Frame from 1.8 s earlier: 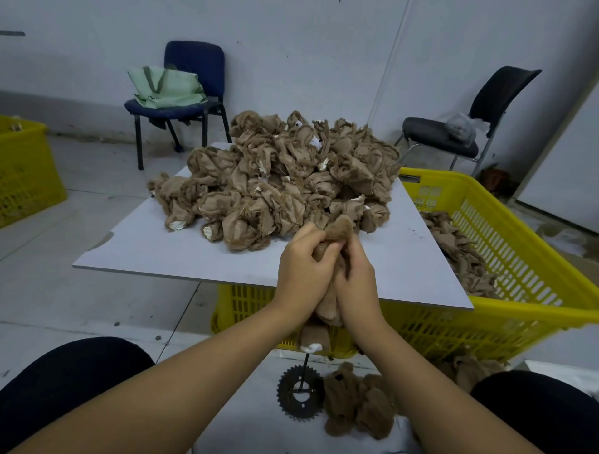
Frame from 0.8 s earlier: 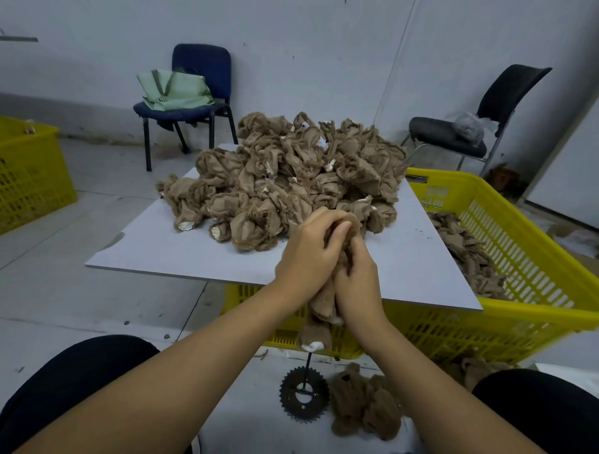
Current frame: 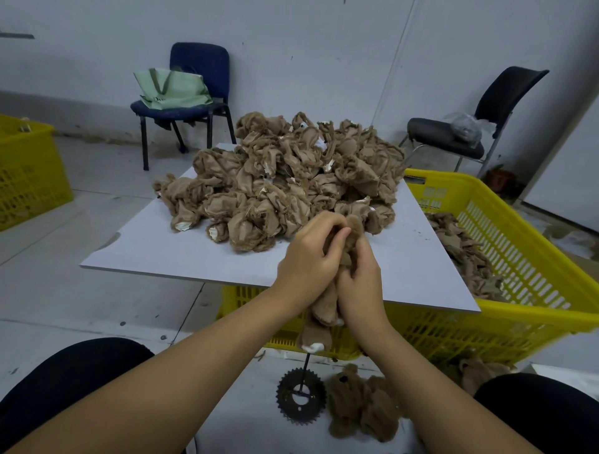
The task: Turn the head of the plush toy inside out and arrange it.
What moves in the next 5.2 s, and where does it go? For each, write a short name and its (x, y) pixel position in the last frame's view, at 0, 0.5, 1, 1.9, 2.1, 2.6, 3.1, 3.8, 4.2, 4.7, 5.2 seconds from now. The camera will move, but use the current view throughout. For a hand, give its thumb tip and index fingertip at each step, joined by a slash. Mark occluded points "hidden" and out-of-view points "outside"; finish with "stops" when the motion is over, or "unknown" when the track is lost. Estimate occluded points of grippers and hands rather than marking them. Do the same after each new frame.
brown plush toy skin: (330, 281) (329, 278) (334, 286) (341, 274) (342, 272) (341, 273) (339, 275) (337, 276) (338, 273) (334, 269) (343, 278)
left hand: (344, 228)/(346, 230) (336, 223)/(336, 231) (339, 238)/(335, 248) (337, 226)/(337, 231) (340, 229)/(345, 217) (340, 235)/(343, 221) (338, 230)/(331, 229) (327, 222)/(323, 224) (331, 234)/(329, 223) (325, 230)/(328, 226) (346, 233)/(353, 231)
right hand: (339, 255)/(333, 233) (336, 252)/(328, 233) (336, 257)/(331, 249) (338, 219)/(333, 235) (341, 218)/(340, 237) (345, 211)/(328, 220) (341, 210)/(325, 224) (334, 227)/(330, 213) (331, 231)/(333, 221) (332, 228)/(332, 220) (352, 234)/(351, 229)

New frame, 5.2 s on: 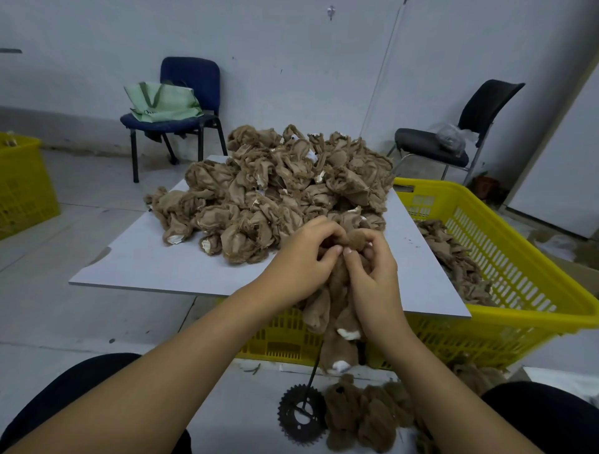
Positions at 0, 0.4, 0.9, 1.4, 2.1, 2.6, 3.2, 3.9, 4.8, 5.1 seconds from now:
brown plush toy skin: (337, 288) (338, 296) (340, 289) (333, 279) (330, 266) (322, 244) (290, 215) (294, 257) (309, 230) (310, 220)
metal rod with sprocket base: (306, 398) (306, 398) (306, 398) (306, 398) (306, 398) (306, 398) (303, 385) (292, 400) stops
left hand: (339, 244)/(345, 241) (353, 251)/(359, 251) (351, 248)/(355, 250) (328, 228)/(335, 227) (313, 212)/(310, 209) (297, 221)/(299, 221) (274, 240)/(277, 246) (274, 228)/(274, 231) (310, 250)/(294, 227) (285, 244)/(291, 217)
right hand: (345, 245)/(343, 240) (364, 257)/(358, 250) (360, 252)/(350, 248) (337, 243)/(330, 255) (335, 242)/(323, 245) (345, 237)/(325, 240) (310, 270)/(291, 259) (328, 257)/(322, 252) (314, 245)/(297, 243) (309, 254)/(311, 249)

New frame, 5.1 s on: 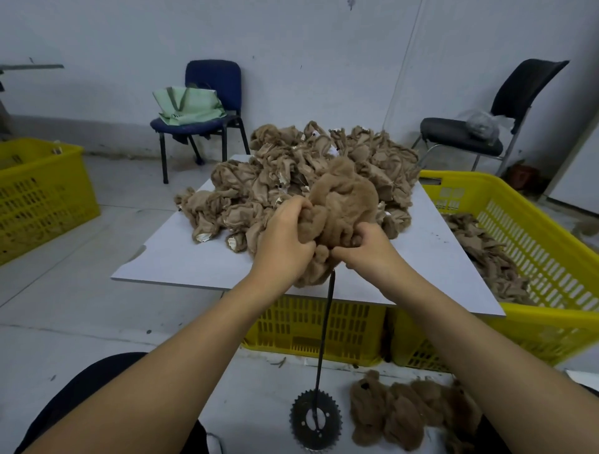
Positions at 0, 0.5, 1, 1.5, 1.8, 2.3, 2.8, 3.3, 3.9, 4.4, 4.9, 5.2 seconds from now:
brown plush toy skin: (332, 217) (351, 224) (339, 234) (352, 234) (360, 236) (342, 277) (322, 282) (323, 295) (321, 295) (328, 271) (335, 269) (337, 285)
left hand: (308, 241)/(314, 215) (317, 240)/(318, 239) (315, 242)/(317, 238) (317, 251)/(320, 253) (322, 262)/(326, 265) (339, 273)/(330, 256) (334, 276)/(336, 252) (328, 257)/(332, 260) (331, 245)/(324, 258) (352, 271)/(325, 259) (327, 286)/(320, 276) (326, 285)/(327, 283)
right hand: (332, 251)/(334, 246) (334, 246)/(334, 242) (334, 244)/(321, 240) (336, 265)/(338, 261) (338, 273)/(341, 265) (327, 296)/(326, 285) (337, 265)/(339, 267) (339, 279)/(335, 277) (338, 276)/(326, 275) (334, 279)/(320, 274) (333, 285)/(329, 279) (333, 298)/(330, 294)

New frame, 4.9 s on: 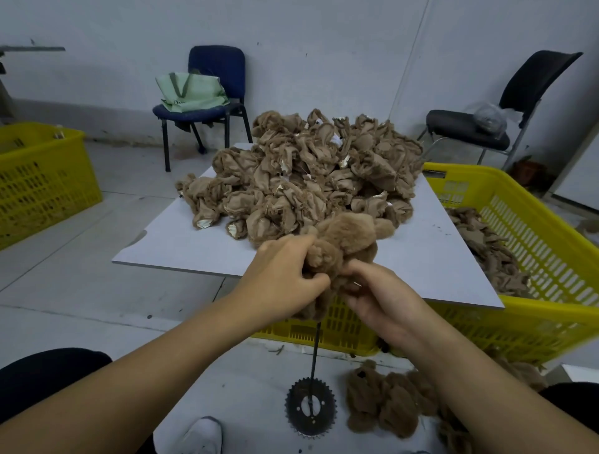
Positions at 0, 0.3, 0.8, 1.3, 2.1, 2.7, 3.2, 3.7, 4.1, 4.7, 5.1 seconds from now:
brown plush toy skin: (335, 255) (336, 271) (336, 289) (334, 300) (335, 285) (330, 295) (320, 297) (316, 283) (317, 286) (314, 289) (308, 298)
left hand: (326, 271)/(320, 261) (325, 270)/(327, 270) (344, 248)/(335, 255) (346, 250)/(334, 261) (341, 252)/(341, 236) (348, 252)/(339, 280) (340, 249)/(338, 255) (328, 237)/(343, 220) (331, 250)/(346, 251) (325, 226)/(310, 252) (311, 235)/(301, 258)
right hand: (333, 271)/(328, 265) (332, 284)/(329, 281) (323, 277)/(322, 262) (328, 269)/(313, 261) (340, 264)/(321, 256) (335, 276)/(326, 278) (329, 273)/(318, 265) (322, 269)/(308, 240) (321, 276)/(308, 259) (326, 266)/(324, 268) (310, 274)/(310, 269)

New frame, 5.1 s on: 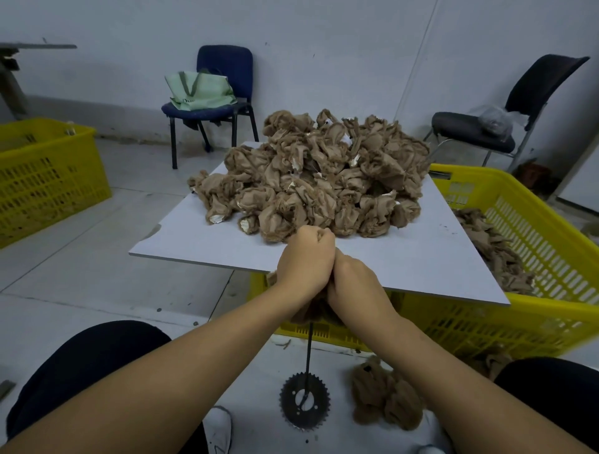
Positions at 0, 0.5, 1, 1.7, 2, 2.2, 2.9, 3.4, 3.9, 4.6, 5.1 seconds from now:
brown plush toy skin: (323, 288) (328, 276) (327, 263) (325, 261) (319, 265) (322, 268) (324, 265) (326, 265) (330, 263) (331, 266) (324, 275)
left hand: (326, 228)/(318, 249) (340, 228)/(327, 253) (337, 224)/(333, 246) (328, 229)/(326, 244) (325, 231)/(324, 249) (332, 243)/(331, 251) (330, 242)/(337, 247) (329, 231)/(329, 253) (322, 222)/(327, 246) (325, 214)/(325, 245) (342, 241)/(326, 254)
right hand: (325, 266)/(325, 262) (332, 262)/(325, 251) (335, 249)/(329, 242) (333, 253)/(326, 242) (326, 259)/(318, 253) (326, 267)/(320, 267) (330, 266)/(323, 261) (330, 264)/(323, 259) (335, 261)/(325, 244) (340, 260)/(325, 239) (338, 255)/(326, 241)

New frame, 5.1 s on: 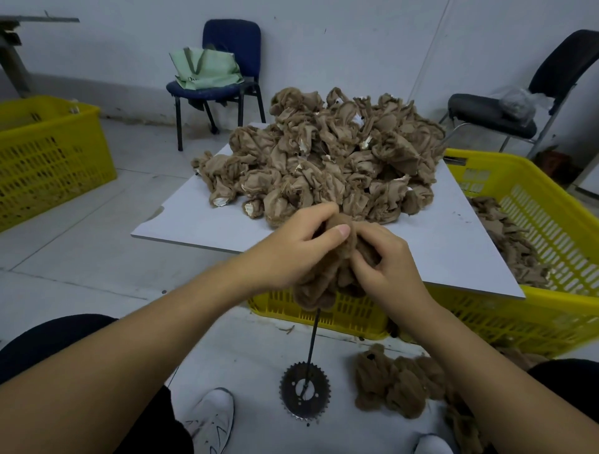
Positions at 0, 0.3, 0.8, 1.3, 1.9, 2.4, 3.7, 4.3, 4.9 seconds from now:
brown plush toy skin: (329, 264) (318, 268) (320, 273) (318, 267) (317, 271) (318, 272) (314, 287) (322, 295) (326, 286)
left hand: (351, 227)/(333, 242) (329, 237)/(319, 244) (333, 227)/(320, 248) (330, 230)/(316, 242) (318, 242)/(316, 251) (317, 245)/(319, 256) (327, 247)/(336, 244) (329, 262)/(336, 258) (335, 253)/(328, 267)
right hand: (345, 243)/(332, 227) (335, 251)/(322, 240) (337, 256)/(328, 253) (338, 250)/(326, 238) (331, 256)/(324, 249) (336, 253)/(324, 243) (337, 263)/(317, 255) (329, 273)/(310, 257) (342, 269)/(319, 251)

